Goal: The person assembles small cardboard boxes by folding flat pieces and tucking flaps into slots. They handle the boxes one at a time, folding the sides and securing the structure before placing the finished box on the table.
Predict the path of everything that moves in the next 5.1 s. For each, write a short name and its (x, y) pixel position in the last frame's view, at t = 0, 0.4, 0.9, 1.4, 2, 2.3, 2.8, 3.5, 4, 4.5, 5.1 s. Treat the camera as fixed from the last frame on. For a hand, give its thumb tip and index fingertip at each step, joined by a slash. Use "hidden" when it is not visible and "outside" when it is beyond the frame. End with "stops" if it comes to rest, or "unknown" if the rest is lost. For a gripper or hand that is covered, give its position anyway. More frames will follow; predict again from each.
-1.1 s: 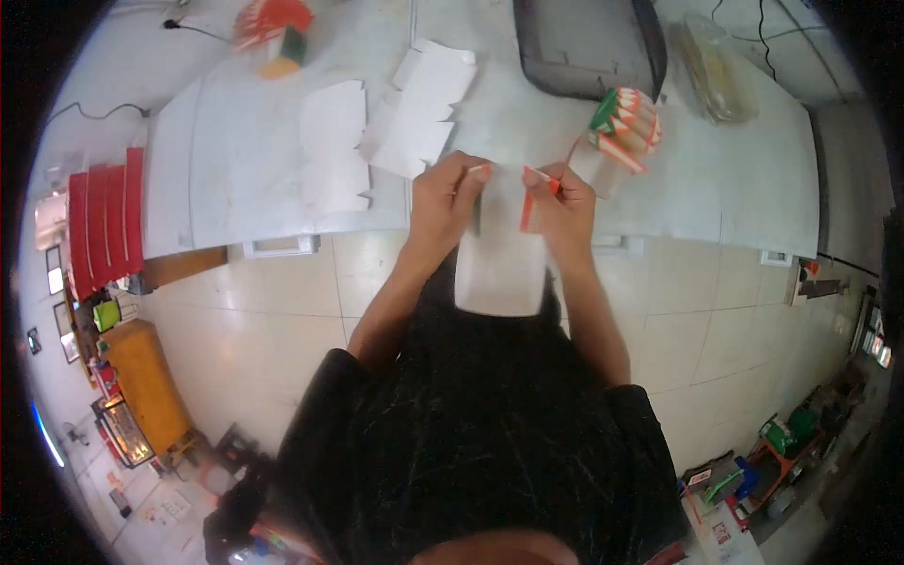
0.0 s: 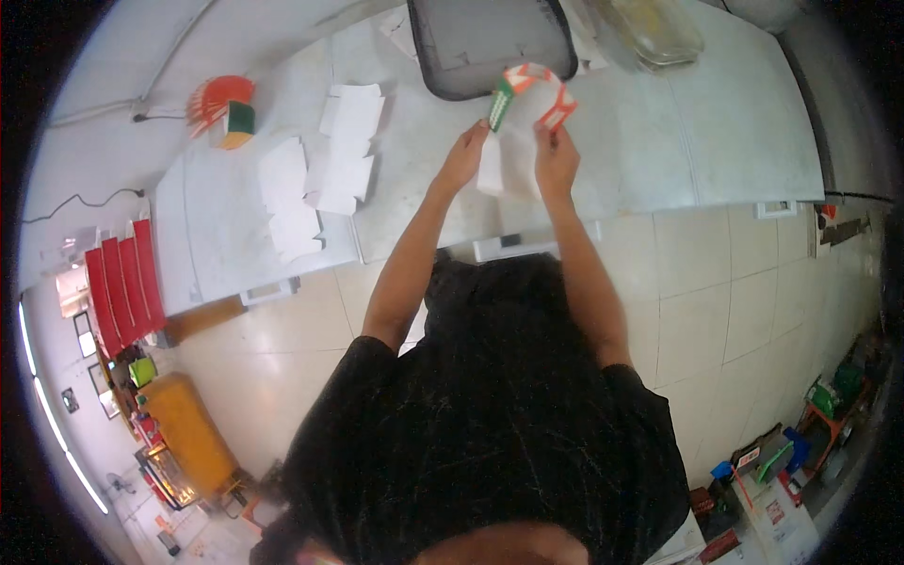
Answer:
folded orange, green and white box: (525, 134) (527, 126) (535, 142) (540, 140) (545, 138) (536, 145) stops
white box blank with orange and green print: (346, 148) (346, 148) (346, 148) (346, 148) (346, 148) (346, 148) (343, 141) (352, 160) (350, 154) (333, 190) (322, 182)
pile of flat white box blanks: (343, 153) (343, 153) (343, 153) (343, 153) (343, 153) (343, 153) (323, 156) (290, 202) (292, 214) (179, 265) (179, 265)
left hand: (483, 123)/(493, 122) (497, 109)/(497, 109) (500, 125)/(500, 122) (508, 133)/(507, 133) (522, 152)/(515, 127) (387, 200)/(359, 176) (354, 195)/(353, 193) (368, 209)/(366, 203) (334, 191)/(337, 187) (342, 232)/(336, 225) (337, 229)/(348, 222)
right hand: (537, 124)/(542, 127) (549, 127)/(554, 126) (560, 144)/(565, 137) (567, 141)/(570, 134) (566, 152)/(575, 138) (562, 202)/(582, 185) (399, 226)/(404, 219) (390, 180)/(383, 188) (390, 203)/(399, 193) (357, 185)/(366, 185) (359, 219)/(363, 220)

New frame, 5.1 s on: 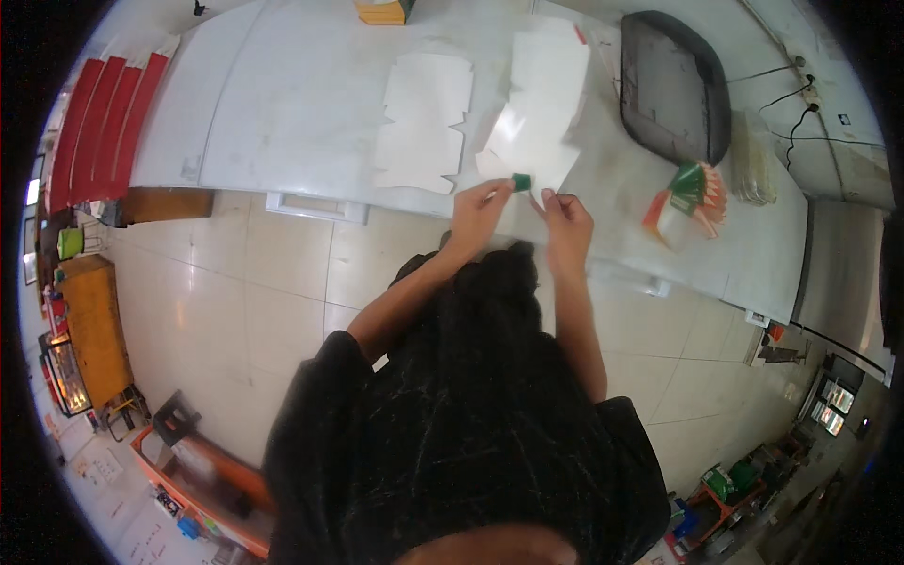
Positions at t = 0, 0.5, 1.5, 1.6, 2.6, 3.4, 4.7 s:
white box blank with orange and green print: (534, 134) (509, 134) (483, 130) (487, 130) (467, 184) (455, 179) (444, 202)
left hand: (508, 186)/(512, 183) (511, 193)/(517, 181) (508, 199)/(512, 184) (510, 203)/(514, 189) (482, 187)/(491, 185) (483, 194)/(488, 183) (482, 203)/(474, 179)
right hand: (548, 193)/(541, 194) (533, 193)/(532, 192) (514, 190)/(521, 184) (514, 186)/(524, 179) (529, 190)/(532, 188) (513, 192)/(513, 194) (503, 206)/(509, 187)

